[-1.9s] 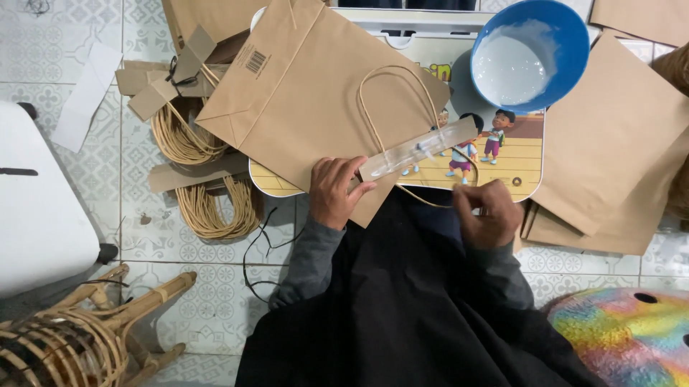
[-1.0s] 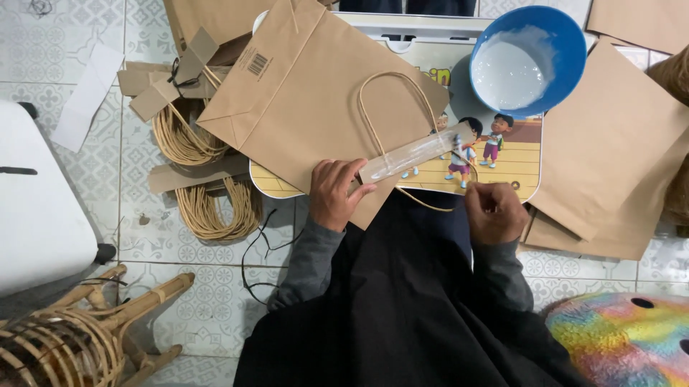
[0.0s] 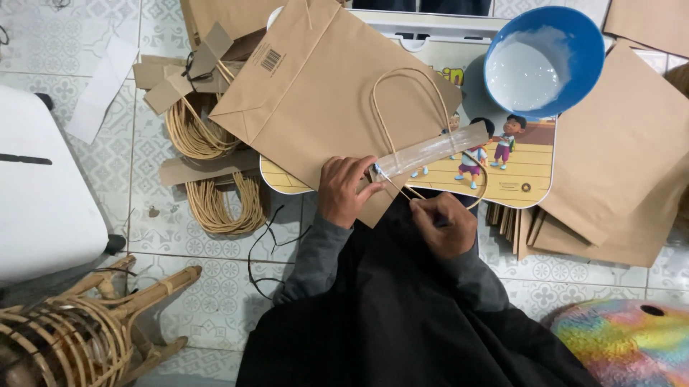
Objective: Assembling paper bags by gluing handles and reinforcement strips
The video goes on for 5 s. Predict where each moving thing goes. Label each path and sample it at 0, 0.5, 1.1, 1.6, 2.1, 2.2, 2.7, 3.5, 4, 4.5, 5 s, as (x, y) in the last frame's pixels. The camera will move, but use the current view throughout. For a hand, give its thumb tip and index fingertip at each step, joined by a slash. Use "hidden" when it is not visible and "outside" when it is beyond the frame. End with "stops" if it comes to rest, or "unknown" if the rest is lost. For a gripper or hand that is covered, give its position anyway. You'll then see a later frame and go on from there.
brown paper bag with barcode and handle: (329, 110) (329, 110) (341, 105) (362, 96) (368, 87) stops
twisted paper handle with cardboard strip: (427, 149) (421, 149) (586, 183) (618, 168) (477, 213) (444, 216) (409, 185) (423, 210) stops
thin glue brush with blue tip: (398, 187) (551, 82) (539, 91) stops
left hand: (388, 184)/(377, 154) (378, 184)/(367, 156) (421, 222)/(392, 155) (390, 197)/(388, 157) (372, 171)/(378, 146) (376, 166)/(381, 144) (382, 171)/(383, 146) (381, 183)/(384, 150) stops
right hand: (409, 206)/(414, 206) (566, 107)/(571, 112) (634, 188)/(625, 193) outside/(660, 235) (531, 225)/(528, 216) (488, 222)/(492, 211) (449, 174)/(454, 168) (444, 170)/(443, 166) stops

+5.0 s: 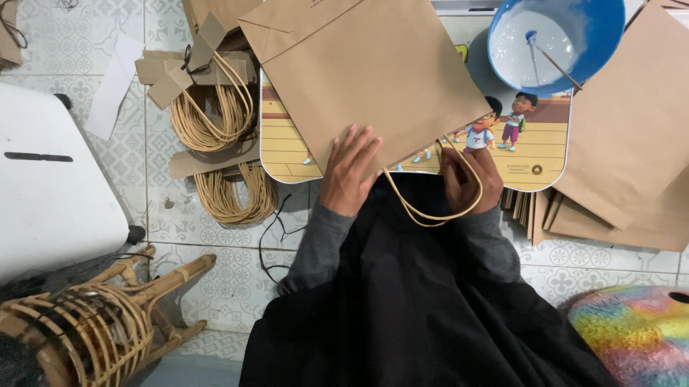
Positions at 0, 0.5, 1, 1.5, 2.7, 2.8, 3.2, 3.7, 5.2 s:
brown paper bag with barcode and handle: (364, 73) (364, 74) (364, 73) (364, 74) (360, 75) (360, 75) (359, 78) (328, 38) (342, 132)
twisted paper handle with cardboard strip: (423, 197) (426, 196) (426, 197) (428, 196) hidden hidden (426, 195) (604, 174) (478, 158)
left hand: (379, 174)/(380, 140) (378, 171)/(380, 140) (379, 171)/(380, 141) (381, 171)/(381, 142) (372, 168)/(379, 140) (371, 165)/(380, 140) (368, 168)/(377, 146) (419, 266)/(431, 327) (401, 126)/(387, 90)
right hand: (445, 157)/(446, 150) (447, 163)/(447, 151) (449, 161)/(447, 153) (446, 160)/(449, 141) (373, 185)/(378, 158) (386, 179)/(385, 152) (455, 133)/(453, 107) (454, 182)/(456, 169) (417, 202)/(415, 191)

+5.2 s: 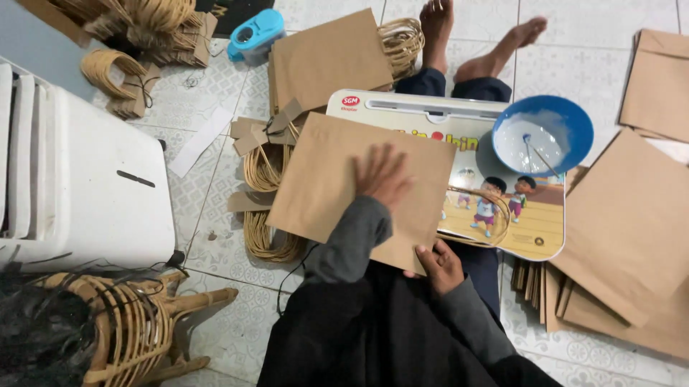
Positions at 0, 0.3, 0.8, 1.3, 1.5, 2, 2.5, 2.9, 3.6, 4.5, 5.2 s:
brown paper bag with barcode and handle: (362, 191) (350, 200) (340, 43) (338, 35) stops
twisted paper handle with cardboard strip: (474, 217) (466, 201) (419, 16) hidden hidden hidden hidden hidden hidden hidden hidden
plain brown paper bag: (627, 226) (627, 226) (627, 226) (627, 226) (627, 226) (662, 211) (656, 243) outside (404, 191) (370, 154) (370, 154)
left hand: (412, 183)/(404, 155) (255, 230)/(253, 216) (259, 82)/(237, 73) (355, 182)/(357, 160) (363, 191)/(369, 171) (558, 305)/(578, 266) (573, 255)/(568, 230) (639, 289)/(650, 259) (321, 170)/(299, 143) (239, 223)/(225, 212) (240, 219)/(235, 218)
right hand: (418, 246)/(418, 239) (412, 248)/(406, 233) (391, 48)/(392, 48) (422, 194)/(419, 181) (495, 257)/(497, 241) (653, 291)/outside (682, 329)/outside (623, 314)/(628, 312) (466, 231)/(469, 214) (382, 257)/(375, 238) (274, 244)/(266, 216)

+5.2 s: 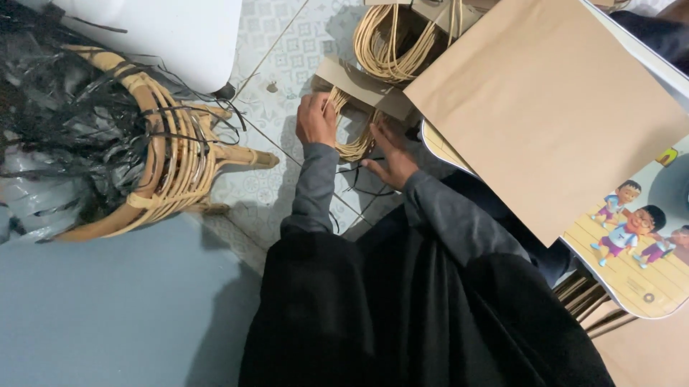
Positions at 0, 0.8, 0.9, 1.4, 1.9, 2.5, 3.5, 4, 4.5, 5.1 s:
thin glue brush with blue tip: outside outside outside outside outside outside (555, 252) (598, 247) (527, 237) (517, 237)
twisted paper handle with cardboard strip: (361, 95) (412, 124) (475, 155) (600, 207) (588, 231) (591, 240) (566, 223) (555, 222) (558, 224) (563, 225)
twisted paper handle with cardboard strip: hidden (424, 121) (491, 156) (602, 205) (587, 217) (602, 222) (600, 196) stops
left hand: (333, 106)/(331, 101) (370, 115)/(367, 106) (437, 127)/(441, 117) (543, 227)/(564, 204) (537, 231)/(545, 230) (541, 224)/(551, 228) (512, 241)/(530, 206) (498, 236)/(513, 204) stops
right hand: (364, 159)/(372, 122) (400, 219)/(402, 174) (435, 254)/(444, 201) outside outside outside (599, 284)/(615, 282) (634, 274)/(643, 274) (568, 261)/(577, 259) (542, 268)/(549, 261)

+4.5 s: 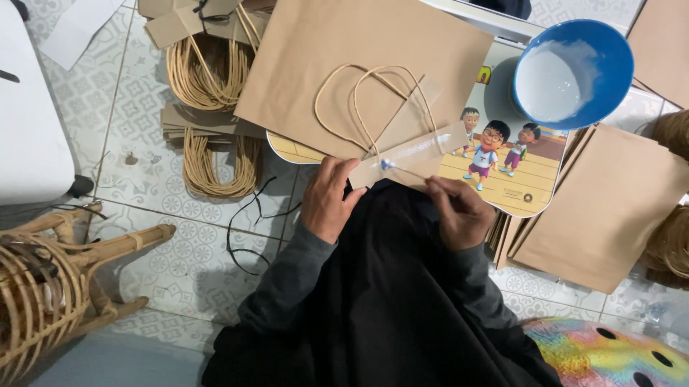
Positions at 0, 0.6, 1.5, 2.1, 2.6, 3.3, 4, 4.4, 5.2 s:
thin glue brush with blue tip: (408, 172) (394, 180) (390, 190) (479, 156) (410, 177) (408, 174) (385, 183) (390, 174) (408, 181)
left hand: (366, 189)/(358, 160) (367, 187)/(360, 161) (369, 190)/(361, 162) (369, 190)/(361, 162) (368, 191)/(361, 161) (372, 188)/(358, 159) (373, 188)/(359, 153) (372, 188)/(354, 145) (370, 186)/(361, 148)
right hand: (428, 185)/(434, 180) (402, 206)/(402, 198) (400, 221)/(394, 215) (497, 174)/(506, 172) (426, 197)/(432, 191) (425, 196)/(429, 194) (406, 203)/(410, 198) (409, 199)/(409, 191) (428, 204)/(429, 198)

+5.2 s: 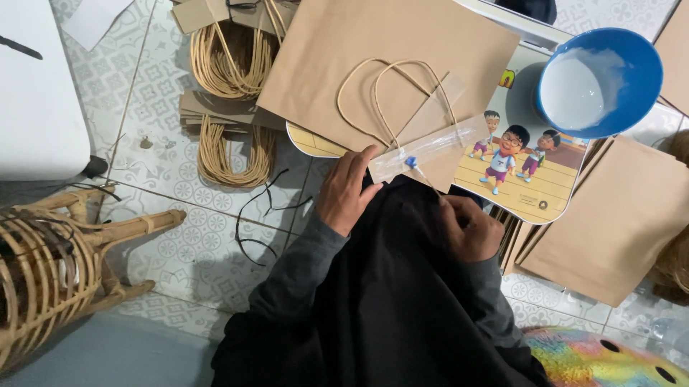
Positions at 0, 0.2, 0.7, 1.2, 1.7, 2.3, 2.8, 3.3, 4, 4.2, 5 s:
thin glue brush with blue tip: (425, 178) (439, 174) (481, 161) (596, 122) stops
plain brown paper bag: (388, 77) (388, 77) (388, 77) (388, 77) (388, 77) (388, 77) (388, 77) (388, 77) (407, 67) (409, 71) (415, 63)
twisted paper handle with cardboard strip: (427, 148) (429, 148) (429, 150) (443, 147) (446, 151) (433, 151) (451, 165) (520, 204) (599, 291) (615, 321) (425, 199)
twisted paper handle with cardboard strip: (431, 114) (431, 114) (431, 114) (431, 114) (431, 114) (431, 114) (431, 114) (431, 114) (431, 114) (402, 116) (401, 115)
left hand: (384, 183)/(379, 143) (386, 184)/(380, 144) (383, 182)/(381, 147) (376, 177)/(387, 158) (389, 175)/(398, 166) (390, 183)/(384, 165) (392, 200)/(376, 169) (401, 232)/(404, 198) (426, 179)/(435, 171) (364, 188)/(388, 175) (405, 170)/(422, 125)
right hand: (442, 205)/(442, 199) (453, 202)/(451, 197) (492, 185)/(493, 186) (510, 150)/(512, 126) (412, 187)/(404, 159) (448, 180)/(448, 152) (451, 178)/(445, 178) (530, 224)/(592, 220) (638, 286)/outside (667, 231)/(661, 233) (485, 218)/(488, 209)

